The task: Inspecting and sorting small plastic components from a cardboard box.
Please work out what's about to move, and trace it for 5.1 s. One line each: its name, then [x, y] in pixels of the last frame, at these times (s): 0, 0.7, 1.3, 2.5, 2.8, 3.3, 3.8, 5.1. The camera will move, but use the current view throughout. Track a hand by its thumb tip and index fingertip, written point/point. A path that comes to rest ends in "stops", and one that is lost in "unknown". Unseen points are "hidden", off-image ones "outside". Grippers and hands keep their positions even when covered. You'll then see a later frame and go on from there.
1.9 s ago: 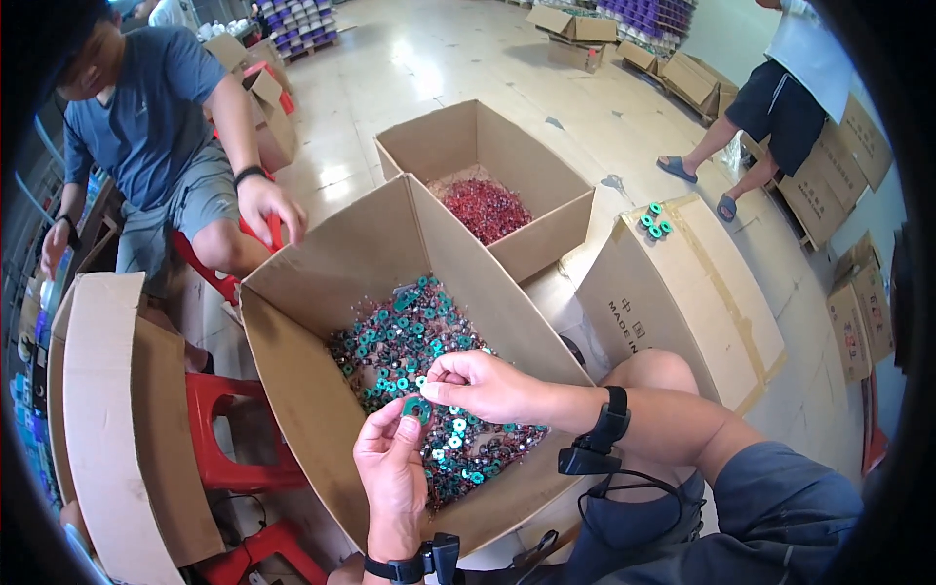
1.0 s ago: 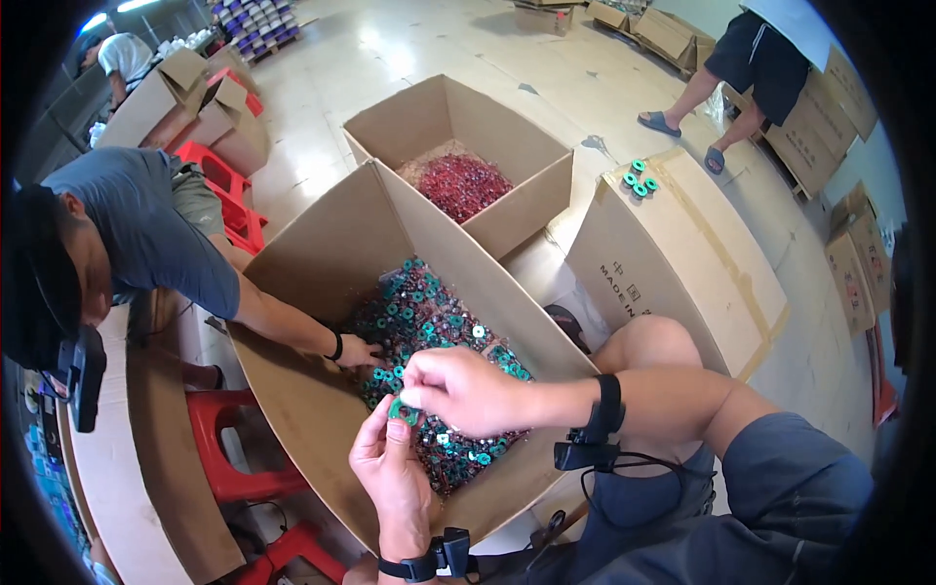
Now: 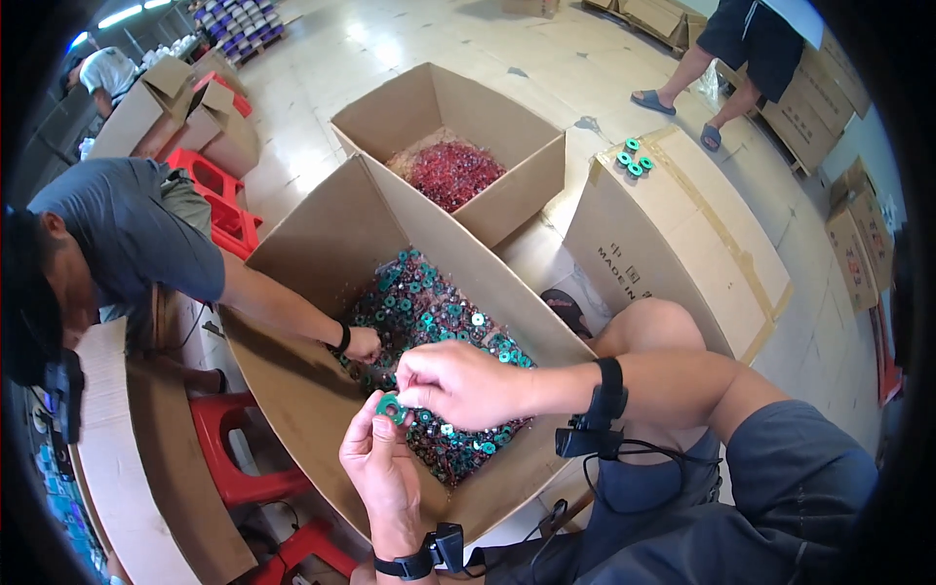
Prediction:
green ring-shaped component: [392, 408] [402, 404] [394, 407] [386, 408] [373, 415] [395, 402] [611, 156] hidden
left hand: [384, 415]/[378, 394] [388, 413]/[388, 393] [383, 413]/[384, 395] [377, 416]/[372, 397] [364, 422]/[358, 408] [391, 415]/[398, 394] [407, 413]/[429, 389] [354, 418]/[370, 404]
right hand: [405, 397]/[411, 389] [405, 396]/[411, 393] [406, 400]/[411, 400] [417, 347]/[425, 345] [418, 242]/[423, 248] [407, 400]/[384, 363] [606, 170]/[614, 159] [462, 350]/[461, 336]

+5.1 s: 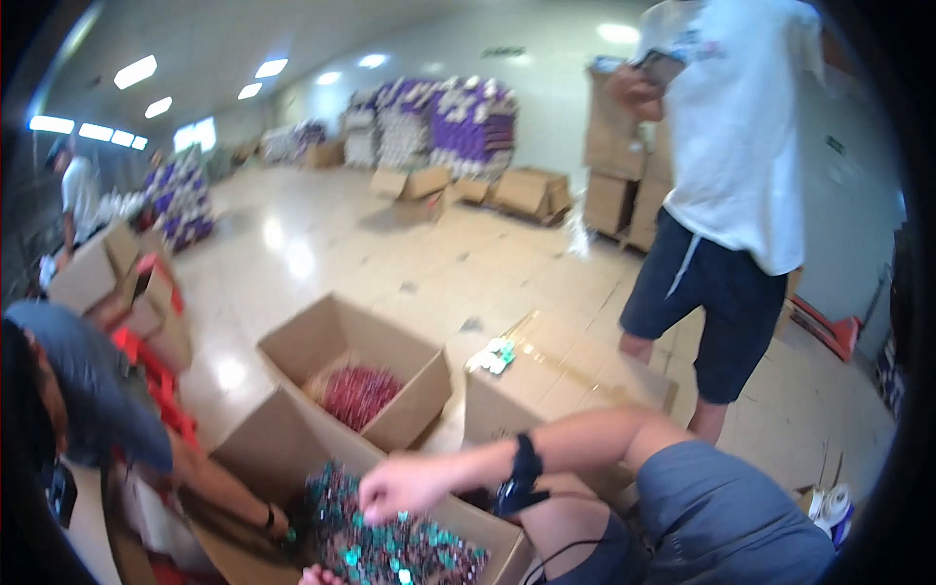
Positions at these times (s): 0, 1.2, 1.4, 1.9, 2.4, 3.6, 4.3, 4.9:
green ring-shaped component: hidden hidden hidden hidden hidden [432, 527] [331, 554] [341, 552]
left hand: [307, 574]/[317, 566] [315, 565]/[328, 563] [239, 575]/[232, 552] unknown
right hand: [372, 520]/[372, 513] [624, 442]/[579, 204] [656, 474]/[578, 200] [572, 486]/[428, 280] [504, 574]/[325, 397] [447, 549]/[447, 548] [336, 539]/[331, 541] [348, 553]/[351, 550]

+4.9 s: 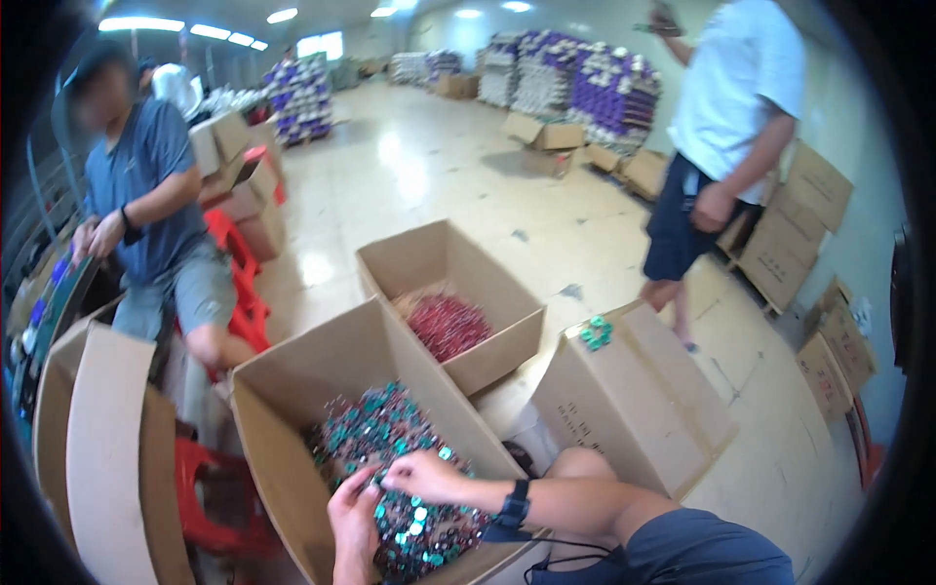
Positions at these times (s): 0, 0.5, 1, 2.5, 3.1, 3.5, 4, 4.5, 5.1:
right hand: [386, 482]/[389, 480] [384, 480]/[386, 477] [381, 474]/[382, 469] [381, 464]/[380, 457] [378, 466]/[385, 460] [385, 470]/[388, 461] [387, 475]/[390, 466] [382, 467]/[386, 459] [582, 353]/[452, 225]

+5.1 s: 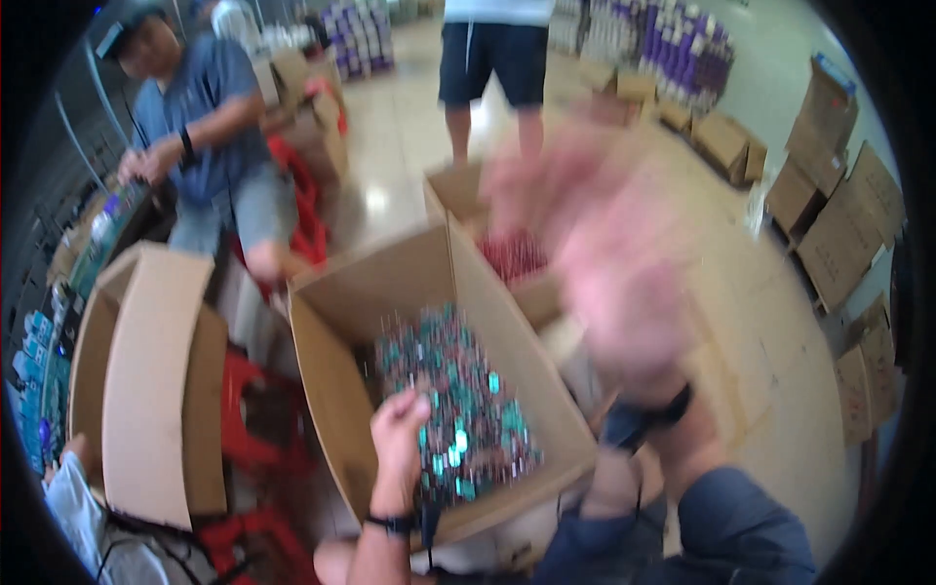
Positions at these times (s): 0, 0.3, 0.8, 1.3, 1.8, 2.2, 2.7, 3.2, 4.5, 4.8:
green ring-shaped component: [423, 392] [444, 389] [426, 391] [421, 397] [437, 396] [442, 398] [444, 400] [434, 401] [427, 404] [426, 409]
left hand: [424, 408]/[413, 393] [447, 399]/[439, 384] [430, 398]/[424, 385] [422, 403]/[415, 391] [439, 406]/[436, 391] [439, 408]/[434, 394] [442, 414]/[435, 399] [424, 404]/[424, 389] [422, 408]/[418, 395] [421, 411]/[415, 397]
right hand: [683, 256]/[561, 131] [800, 176]/[665, 89] [736, 370]/[539, 246] [649, 210]/[474, 131] [439, 406]/[427, 385] [444, 402]/[435, 396] [450, 400]/[456, 397] [441, 392]/[444, 399] stops

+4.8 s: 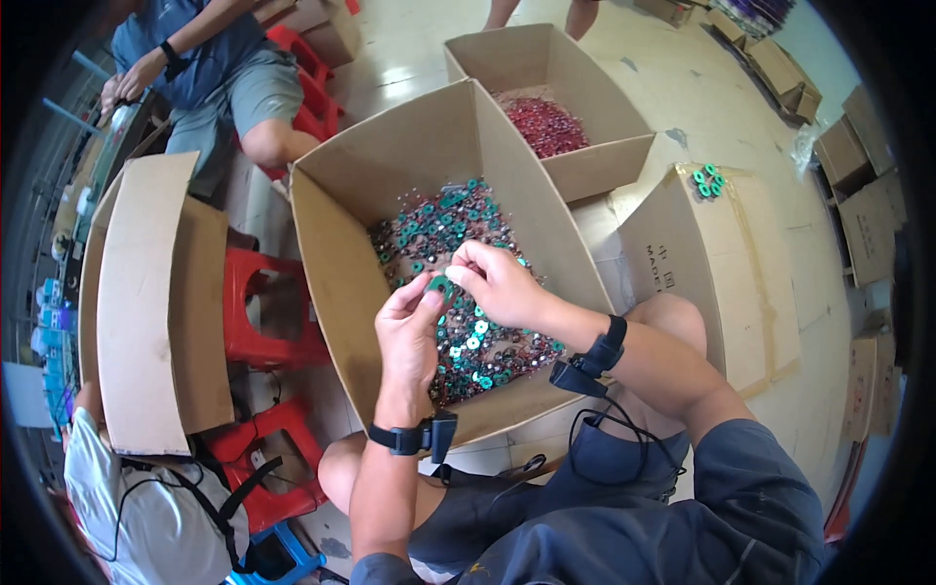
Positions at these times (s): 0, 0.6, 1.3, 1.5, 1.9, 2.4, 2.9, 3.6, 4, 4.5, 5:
green ring-shaped component: [440, 288] [437, 292] [437, 280] [428, 285] [416, 292] [448, 293] [726, 184] [715, 173] hidden hidden hidden
left hand: [433, 291]/[428, 274] [430, 296]/[424, 277] [435, 289]/[427, 271] [420, 292]/[415, 275] [410, 295]/[404, 285] [429, 287]/[443, 276] [421, 285]/[448, 286] [392, 272]/[414, 276] [366, 277]/[369, 262] [349, 291]/[354, 274] [378, 283]/[380, 267]
right hand: [451, 272]/[461, 275] [452, 275]/[459, 275] [454, 274]/[463, 276] [459, 256]/[467, 262] [510, 176]/[507, 181] [454, 314]/[441, 287] [725, 177]/[733, 183] [725, 163]/[728, 169] [454, 283]/[466, 272] [472, 274]/[469, 264] [463, 259]/[467, 262]

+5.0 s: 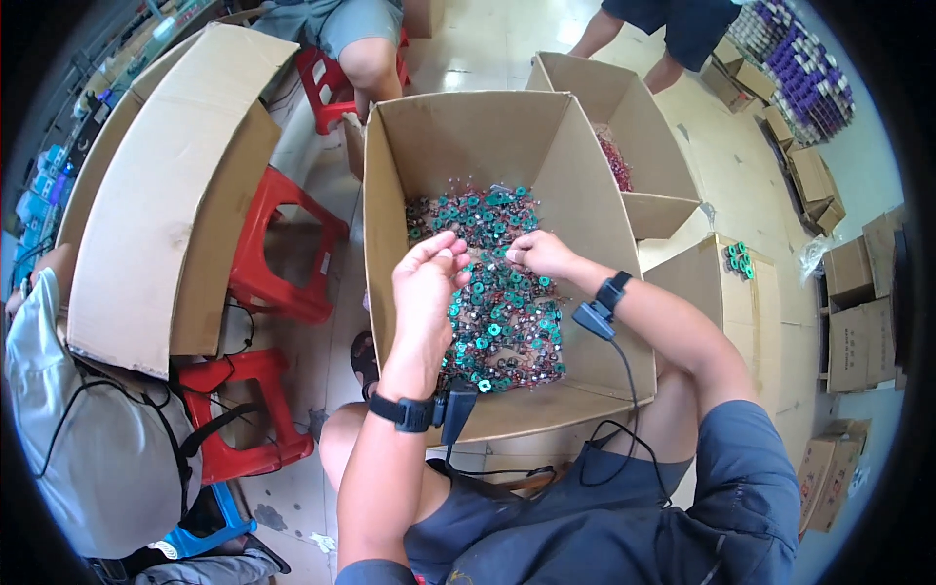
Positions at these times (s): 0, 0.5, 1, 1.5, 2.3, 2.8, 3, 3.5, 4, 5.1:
green ring-shaped component: [506, 254] [529, 272] [510, 263] [515, 272] [516, 268] [509, 267] [511, 264] [508, 264] [517, 263] [506, 259]
left hand: [448, 249]/[451, 234] [532, 280]/[529, 263] [501, 250]/[513, 263] [505, 263]/[513, 257] [509, 271]/[513, 256] [500, 268]/[510, 259] [501, 266]/[507, 260] [499, 264]/[504, 258] [509, 267]/[512, 258] [499, 263]/[502, 254]
right hand: [510, 256]/[511, 261] [548, 243]/[534, 253] [539, 292]/[539, 272] [536, 269]/[537, 267] [521, 263]/[524, 269] [519, 256]/[516, 268] [521, 259]/[530, 258] [517, 258]/[518, 270] [524, 252]/[520, 267] [516, 256]/[517, 267]

